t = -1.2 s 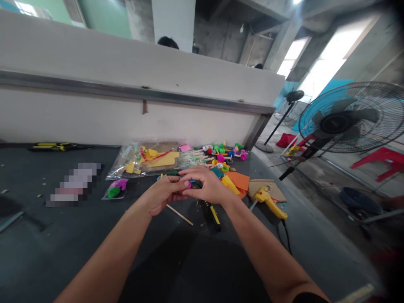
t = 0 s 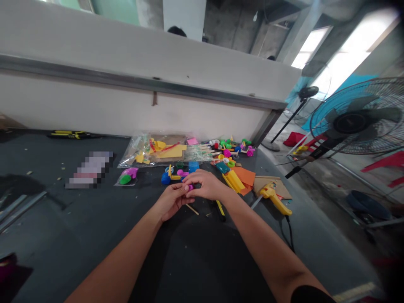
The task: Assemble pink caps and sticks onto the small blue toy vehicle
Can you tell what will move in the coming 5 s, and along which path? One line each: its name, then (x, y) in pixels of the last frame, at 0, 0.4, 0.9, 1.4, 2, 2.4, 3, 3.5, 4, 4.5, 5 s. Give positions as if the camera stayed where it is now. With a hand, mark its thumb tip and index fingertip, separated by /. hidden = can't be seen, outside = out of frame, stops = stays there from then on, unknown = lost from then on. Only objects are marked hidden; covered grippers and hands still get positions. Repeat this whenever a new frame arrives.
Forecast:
right hand: (186, 195)/(184, 190) (188, 194)/(185, 187) (187, 192)/(185, 184) stops

